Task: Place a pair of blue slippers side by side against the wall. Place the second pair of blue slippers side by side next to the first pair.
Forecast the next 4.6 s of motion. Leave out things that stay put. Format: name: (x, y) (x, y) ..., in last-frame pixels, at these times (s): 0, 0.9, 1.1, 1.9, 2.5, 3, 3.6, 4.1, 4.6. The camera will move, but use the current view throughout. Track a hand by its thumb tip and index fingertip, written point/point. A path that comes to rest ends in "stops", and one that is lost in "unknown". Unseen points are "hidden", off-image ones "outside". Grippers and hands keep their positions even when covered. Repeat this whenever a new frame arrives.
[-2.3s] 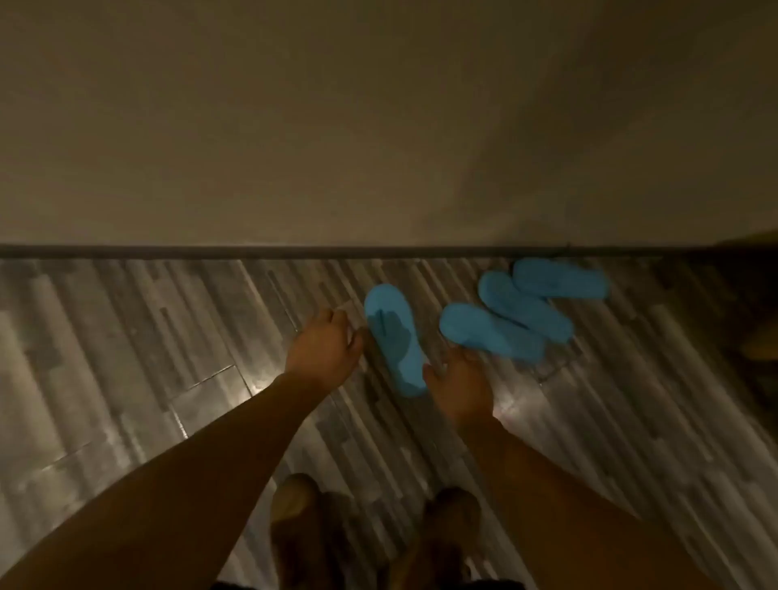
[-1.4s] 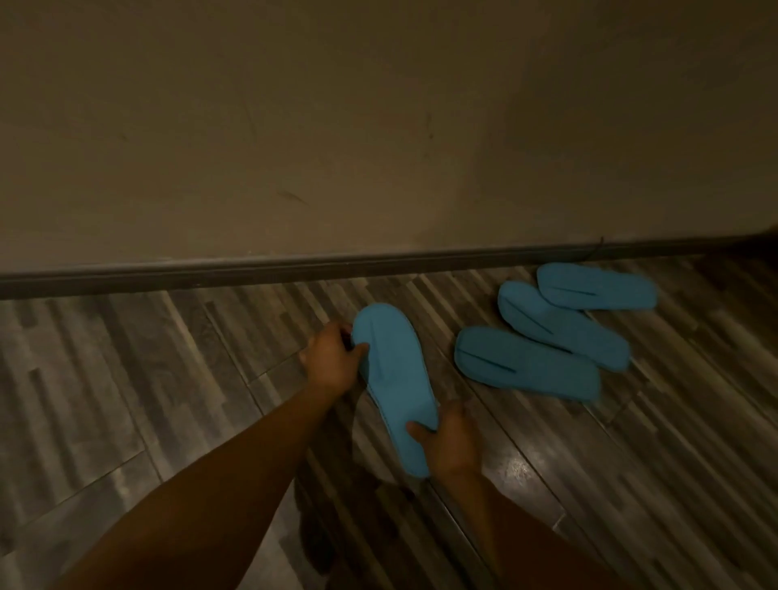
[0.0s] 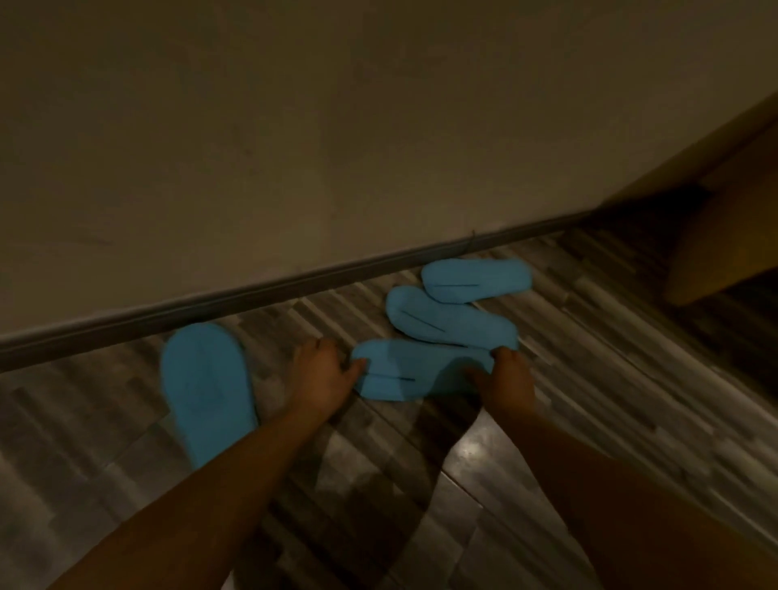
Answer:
blue slipper: (210, 399) (210, 399) (210, 399) (203, 425) (216, 417) (222, 403) stops
blue slipper: (421, 370) (334, 374) (309, 385) (297, 390) (292, 390) (297, 382) stops
blue slipper: (451, 322) (451, 322) (451, 322) (451, 322) (451, 322) (451, 322) (451, 322) (449, 323) (441, 337)
left hand: (364, 359)/(340, 357) (282, 327)/(267, 318) (276, 323)/(262, 309) (247, 452)/(221, 378) (247, 483)/(222, 387) (263, 391)/(246, 323) (420, 305)/(385, 296) (407, 316)/(396, 332) (393, 316)/(391, 322)
right hand: (467, 369)/(486, 360) (371, 418)/(390, 427) (319, 441)/(349, 443) (302, 460)/(308, 374) (292, 465)/(293, 378) (386, 369)/(391, 289) (517, 329)/(519, 291) (491, 336)/(496, 318) (476, 359)/(480, 347)

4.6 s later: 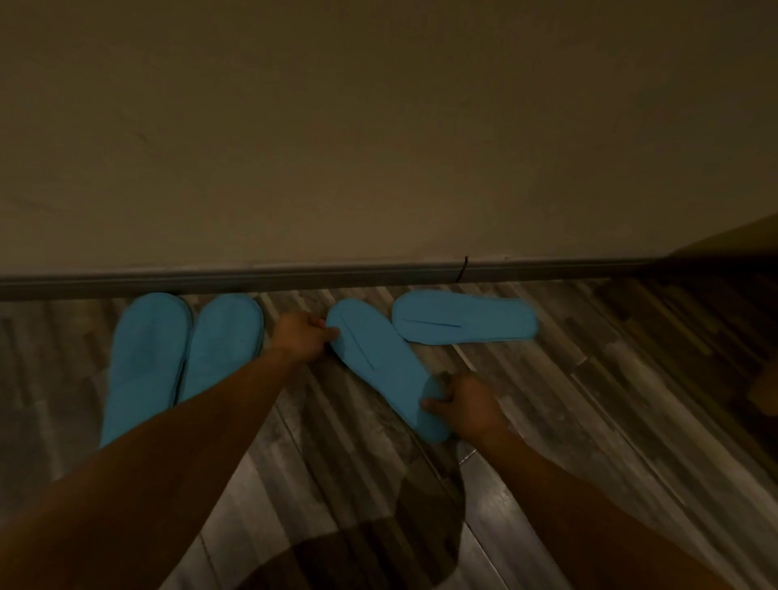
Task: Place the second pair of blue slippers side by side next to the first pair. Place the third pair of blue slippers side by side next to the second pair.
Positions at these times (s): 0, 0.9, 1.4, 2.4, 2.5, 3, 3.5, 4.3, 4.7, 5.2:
blue slipper: (388, 367) (333, 366) (332, 367) (335, 364) stops
blue slipper: (463, 317) (463, 317) (463, 317) (451, 355) (443, 359) (443, 361) (433, 361) (400, 363) stops
left hand: (337, 331)/(327, 338) (326, 412)/(326, 340) (328, 406)/(331, 330) (400, 317)/(403, 289) (396, 318)/(401, 292) (440, 410)/(416, 334) (353, 406)/(350, 323) (340, 424)/(337, 335) (344, 423)/(339, 335) (351, 420)/(341, 333)
right hand: (420, 404)/(436, 391) (349, 440)/(350, 365) (360, 409)/(369, 343) (466, 380)/(485, 349) (454, 392)/(476, 361) (463, 424)/(454, 347) (438, 414)/(438, 332) (388, 421)/(397, 337) stops

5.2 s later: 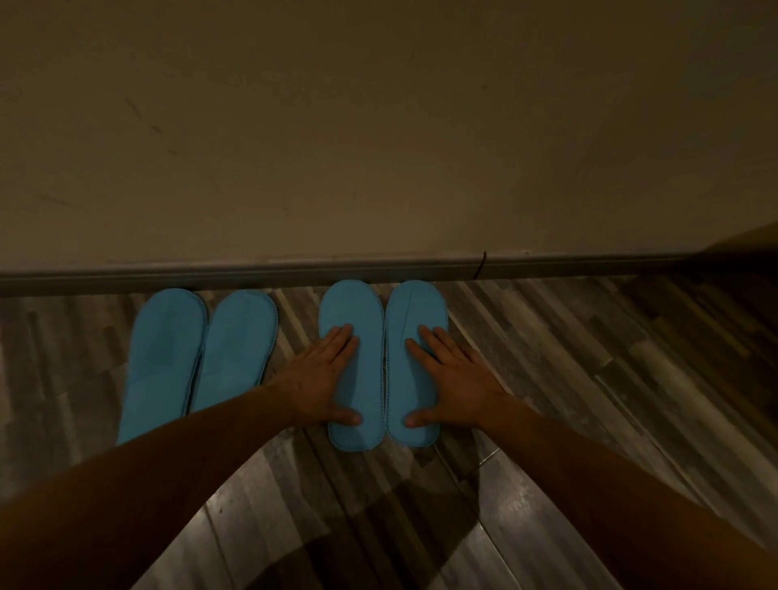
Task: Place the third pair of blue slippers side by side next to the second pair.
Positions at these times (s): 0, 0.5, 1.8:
blue slipper: (354, 365) (355, 364) (330, 361)
blue slipper: (416, 362) (416, 362) (382, 364)
left hand: (366, 419)/(356, 330) (366, 418)/(357, 330) (140, 467)/(152, 364)
right hand: (405, 422)/(411, 335) (406, 421)/(410, 335) (197, 462)/(210, 360)

